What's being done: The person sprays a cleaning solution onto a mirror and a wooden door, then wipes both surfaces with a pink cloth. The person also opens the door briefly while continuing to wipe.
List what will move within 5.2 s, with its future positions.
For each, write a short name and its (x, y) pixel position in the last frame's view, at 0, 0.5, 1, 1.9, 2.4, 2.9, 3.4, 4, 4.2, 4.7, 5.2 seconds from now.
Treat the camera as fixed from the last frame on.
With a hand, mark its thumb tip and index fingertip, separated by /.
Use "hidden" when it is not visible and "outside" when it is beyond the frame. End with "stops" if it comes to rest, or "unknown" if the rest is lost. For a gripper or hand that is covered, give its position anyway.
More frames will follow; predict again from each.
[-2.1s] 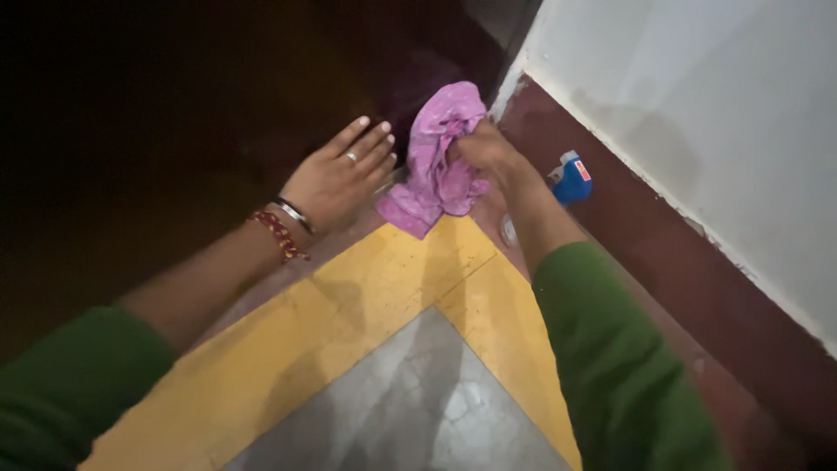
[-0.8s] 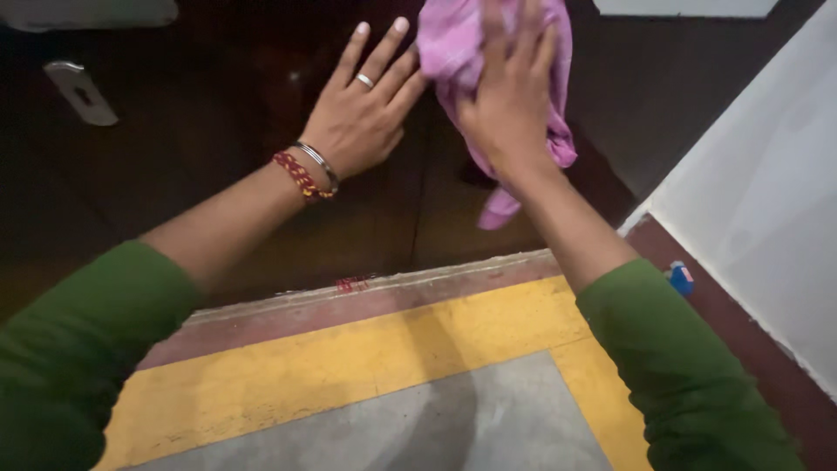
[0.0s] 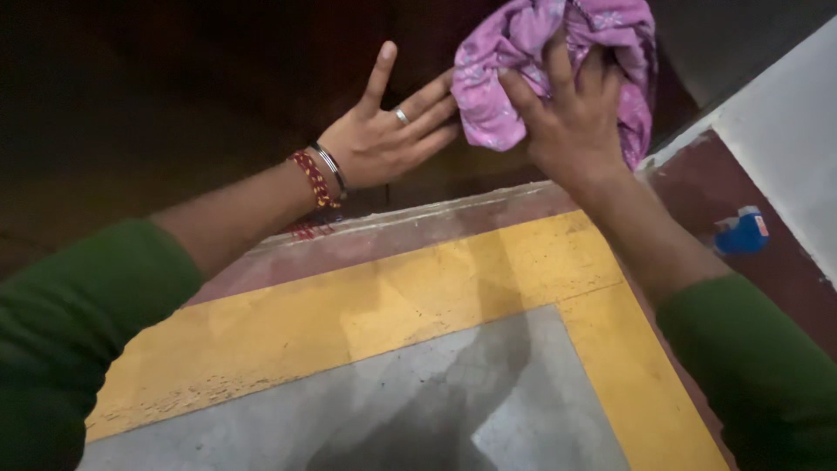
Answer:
pink floral cloth: (552, 68) (585, 95) (474, 130) (415, 127) outside (432, 68) (441, 203) (446, 187) (452, 147) (490, 30) (435, 42)
left hand: (427, 136)/(451, 114) (430, 190)/(437, 180) (348, 165)/(385, 147) outside outside (317, 101)/(338, 53) (358, 222)/(399, 204) (391, 203)/(448, 171) (438, 124)/(488, 81) outside (447, 3)/outside
right hand: (537, 107)/(509, 75) (579, 129)/(528, 115) (494, 183)/(438, 138) (422, 183)/(381, 120) outside (359, 122)/(413, 35) (431, 252)/(413, 212) (482, 153)/(457, 138) (534, 76)/(488, 40) outside outside

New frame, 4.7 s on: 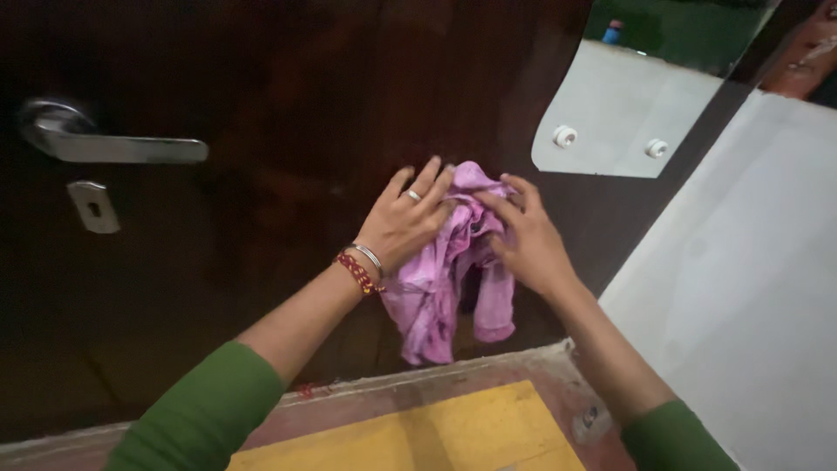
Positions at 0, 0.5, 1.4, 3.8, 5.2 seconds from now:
pink floral cloth: (451, 262) (430, 265) (492, 317) outside outside
clear spray bottle with blue trigger: (592, 421) (592, 421) (618, 379) hidden hidden
dark wooden cupboard door with mirror: (575, 170) (575, 170) (575, 170) (575, 170) outside
left hand: (439, 214)/(445, 201) (434, 252)/(423, 206) (482, 305)/(490, 295) outside outside
right hand: (492, 240)/(478, 196) (461, 241)/(454, 196) (634, 362)/(636, 343) outside outside

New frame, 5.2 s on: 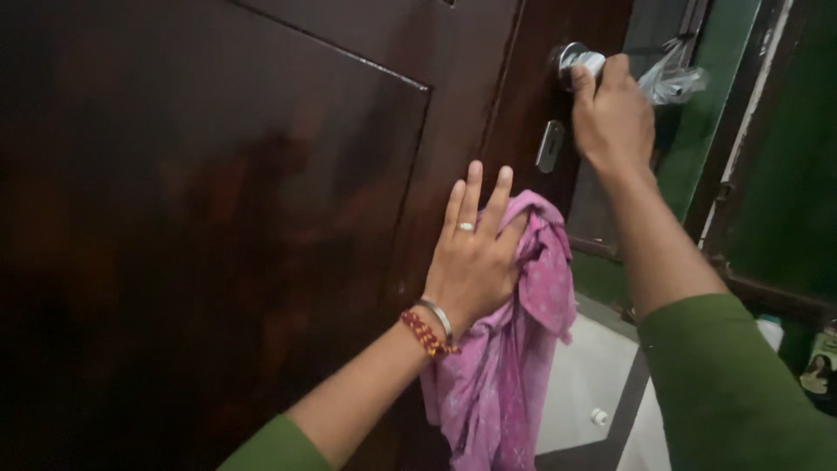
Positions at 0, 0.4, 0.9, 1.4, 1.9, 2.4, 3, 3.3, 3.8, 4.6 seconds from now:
pink floral cloth: (510, 334) (525, 436) outside outside outside outside outside outside outside outside
dark wooden cupboard door with mirror: (608, 242) (611, 291) (632, 367) (761, 390) outside outside outside stops
left hand: (518, 251)/(524, 211) (523, 389)/(513, 330) (488, 439)/(491, 426) outside outside outside outside outside outside/(638, 451) outside
right hand: (581, 68)/(606, 79) (648, 111)/(680, 88) (519, 466)/(507, 427) outside outside outside outside outside outside outside

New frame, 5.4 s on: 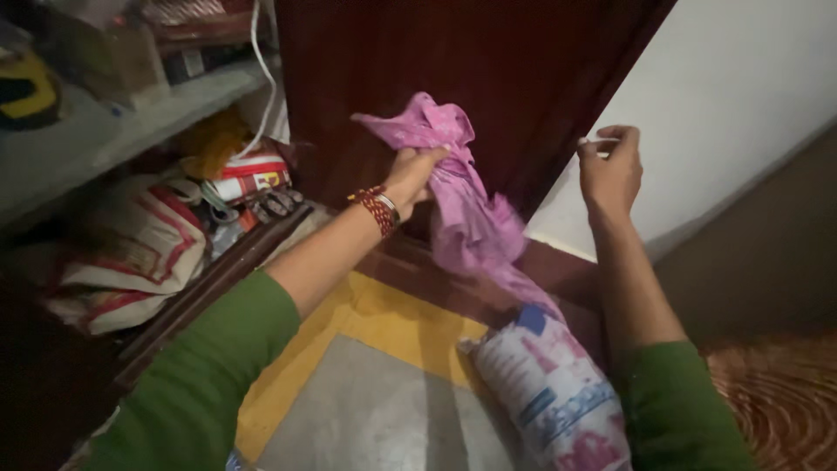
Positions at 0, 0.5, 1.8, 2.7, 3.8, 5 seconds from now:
pink floral cloth: (458, 196) (485, 145) (487, 214) (376, 200) (243, 226) (384, 198)
clear spray bottle with blue trigger: hidden hidden hidden hidden (344, 353) (521, 144)
dark wooden cupboard door with mirror: (451, 98) (451, 98) outside (492, 66) outside outside
left hand: (446, 150)/(442, 152) (465, 47)/(470, 60) (528, 178)/(532, 169) (380, 145)/(388, 147) (237, 125)/(244, 101) (388, 59)/(400, 58)
right hand: (579, 143)/(602, 136) (620, 99)/(651, 80) outside/(688, 4) (623, 61)/outside (403, 392)/(375, 374) (537, 118)/(543, 111)

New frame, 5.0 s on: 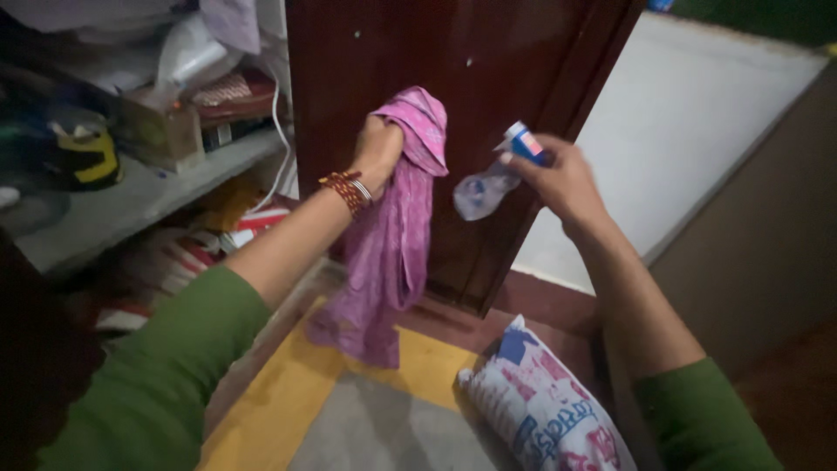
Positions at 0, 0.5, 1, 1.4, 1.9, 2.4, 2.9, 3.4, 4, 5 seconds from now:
pink floral cloth: (392, 229) (393, 245) (416, 242) (439, 227) (447, 218) (459, 207) (471, 195) (472, 172) (477, 147) (438, 198)
clear spray bottle with blue trigger: (497, 177) (620, 159) (605, 182) (610, 169) (566, 177) (552, 184) (546, 174) (535, 160) (544, 163) (543, 165)
left hand: (394, 123)/(402, 122) (345, 85)/(377, 99) (438, 118)/(435, 121) (428, 98)/(432, 103) (444, 98)/(443, 99) (475, 103)/(475, 127) (493, 162)/(496, 139) (501, 137)/(495, 140) (504, 80)/(508, 76) (473, 149)/(457, 132)
right hand: (507, 159)/(512, 155) (665, 75)/(665, 77) (624, 93)/(630, 99) (644, 81)/(640, 97) (599, 100)/(596, 108) (573, 119)/(586, 122) (559, 102)/(571, 109) (558, 84)/(563, 93) (564, 88)/(568, 98) (565, 93)/(568, 98)

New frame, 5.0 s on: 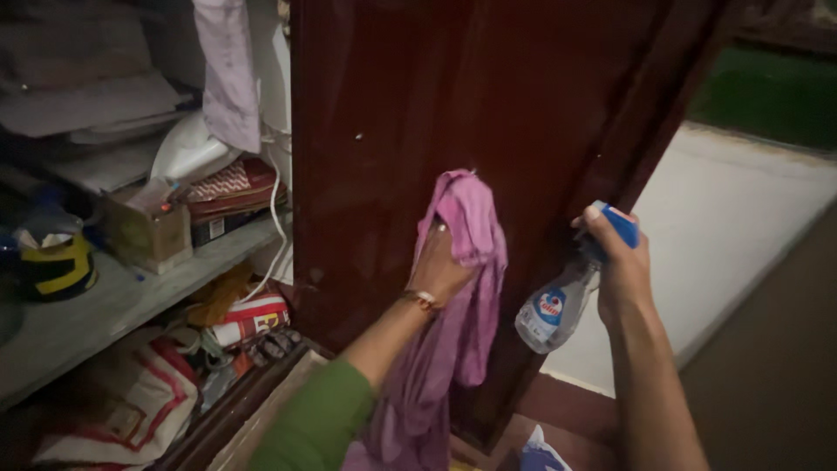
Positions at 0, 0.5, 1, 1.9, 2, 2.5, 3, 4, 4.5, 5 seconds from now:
pink floral cloth: (447, 307) (451, 312) (494, 292) (462, 314) (472, 306) (436, 388) (424, 380) (551, 342) (485, 440) (488, 435)
clear spray bottle with blue trigger: (570, 288) (568, 284) (573, 296) (570, 301) (566, 297) (568, 286) (572, 301) (604, 340) stops
left hand: (486, 256)/(467, 235) (500, 270)/(486, 253) (543, 254)/(546, 237) (511, 256)/(502, 219) (521, 252)/(490, 205) (450, 373)/(475, 340) (441, 339)/(467, 316) (618, 290)/(615, 253) (513, 397)/(519, 360) (507, 346)/(529, 320)
right hand: (593, 213)/(593, 215) (585, 216)/(586, 220) (608, 221)/(597, 224) (597, 222)/(594, 222) (597, 223)/(595, 220) (606, 221)/(602, 222) (606, 227)/(601, 228) (637, 257)/(617, 252) (633, 253)/(625, 257) (628, 252)/(619, 258)

